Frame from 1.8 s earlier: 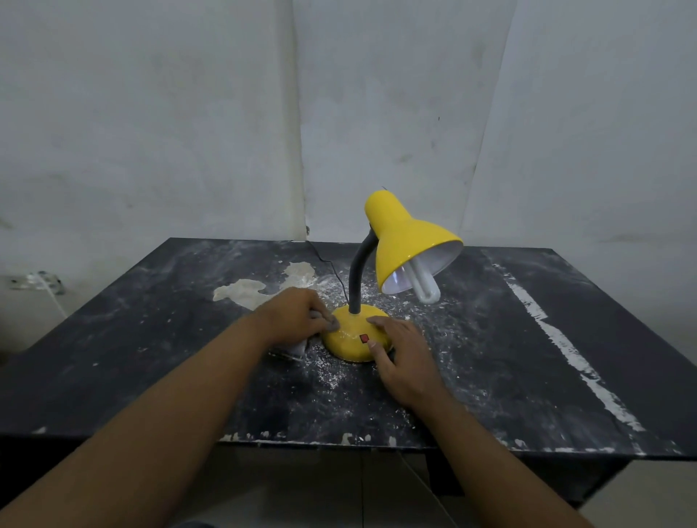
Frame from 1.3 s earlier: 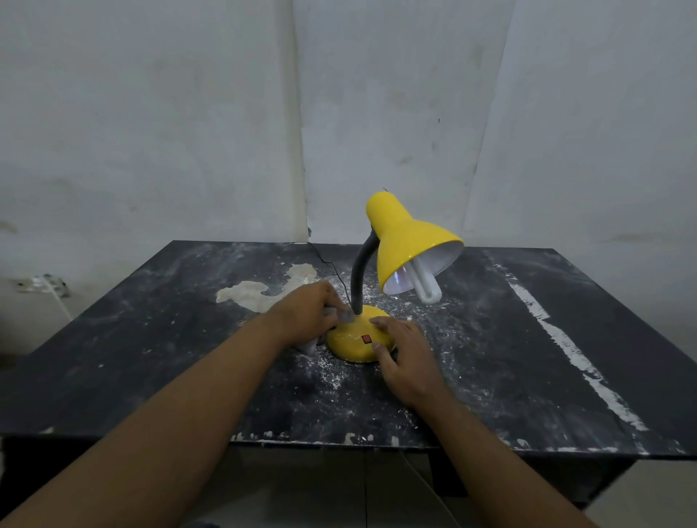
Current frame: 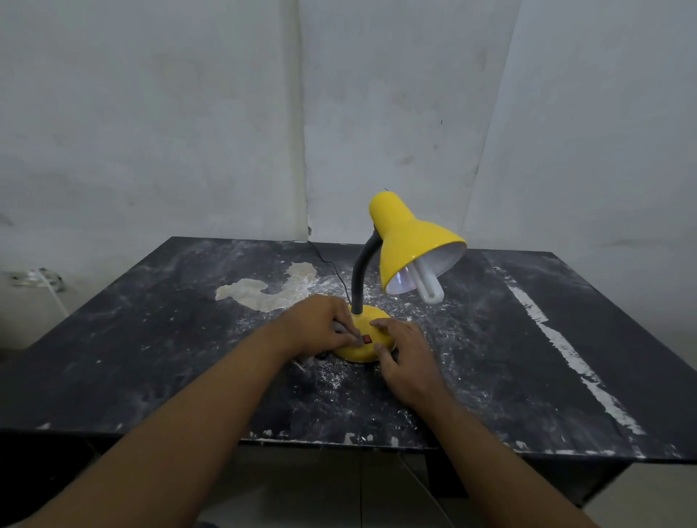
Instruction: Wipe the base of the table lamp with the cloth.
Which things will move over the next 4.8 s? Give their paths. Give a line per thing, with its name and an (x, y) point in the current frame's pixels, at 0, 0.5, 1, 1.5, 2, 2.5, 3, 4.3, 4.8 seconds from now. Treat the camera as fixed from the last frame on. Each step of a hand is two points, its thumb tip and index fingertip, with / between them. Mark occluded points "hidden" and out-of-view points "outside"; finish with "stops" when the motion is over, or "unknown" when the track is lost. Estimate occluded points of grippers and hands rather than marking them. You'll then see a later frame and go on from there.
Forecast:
small grey cloth: (339, 329) (319, 338) (321, 308) (343, 300) (325, 315) (320, 341) (349, 359) (369, 329) (344, 321)
left hand: (359, 338)/(359, 334) (347, 339)/(347, 334) (330, 309)/(334, 306) (342, 300)/(351, 303) (329, 311)/(336, 307) (331, 336)/(329, 351) (348, 308)/(349, 325) (341, 354)/(329, 326) (341, 355)/(329, 324)
right hand: (378, 347)/(374, 324) (379, 349)/(373, 326) (379, 348)/(372, 328) (377, 350)/(369, 334) (376, 347)/(375, 322) (379, 349)/(375, 325) (353, 341)/(338, 347) (384, 331)/(374, 336) (352, 330)/(355, 331)

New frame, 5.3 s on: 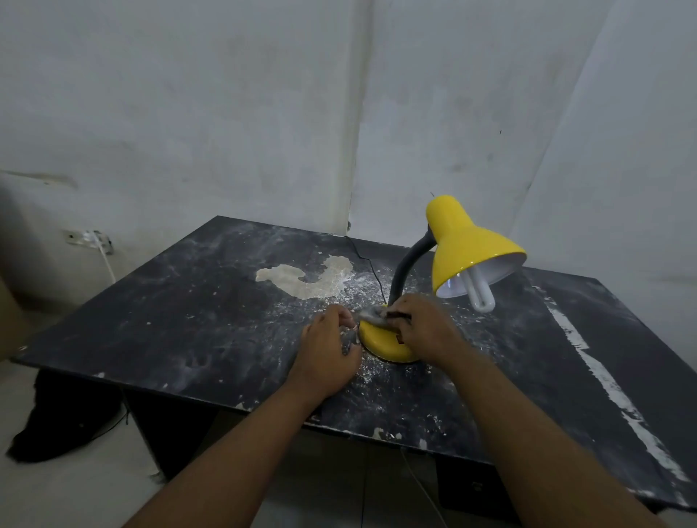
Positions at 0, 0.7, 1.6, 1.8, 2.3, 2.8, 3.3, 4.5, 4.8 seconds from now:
small grey cloth: (378, 318) (401, 332) (414, 339) (436, 325) (409, 307) (421, 324) (382, 317) (403, 319) (390, 329)
left hand: (356, 347)/(351, 324) (354, 351)/(365, 324) (350, 359)/(366, 319) (349, 357)/(370, 326) (348, 357)/(365, 326) (346, 357)/(366, 326) (346, 345)/(356, 314) (340, 347)/(353, 316) (339, 346)/(350, 312)
right hand: (392, 316)/(385, 316) (416, 336)/(406, 336) (427, 350)/(413, 345) (435, 317)/(427, 308) (410, 307)/(406, 304) (425, 311)/(423, 327) (389, 315)/(379, 317) (411, 322)/(400, 320) (399, 344)/(394, 326)

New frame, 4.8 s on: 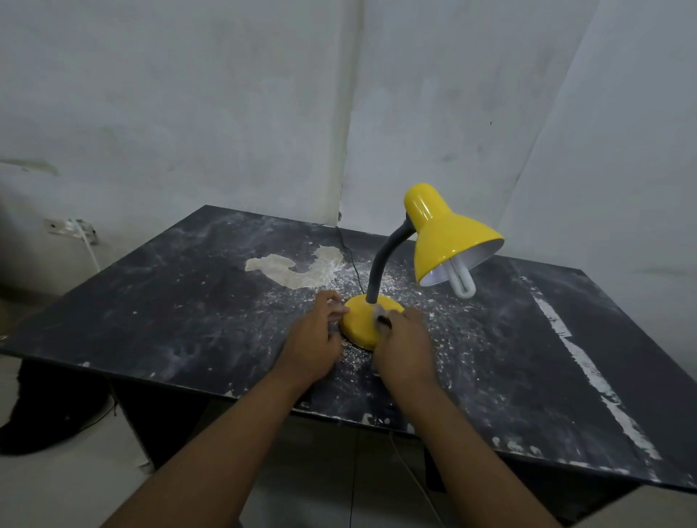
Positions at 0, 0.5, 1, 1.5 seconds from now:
small grey cloth: (380, 317) (397, 318) (394, 301) (414, 343)
left hand: (329, 334)/(340, 300) (325, 333)/(341, 306) (330, 331)/(347, 312) (341, 324)/(347, 304)
right hand: (389, 332)/(383, 314) (412, 335)/(395, 332) (404, 306)/(391, 299) (422, 333)/(411, 319)

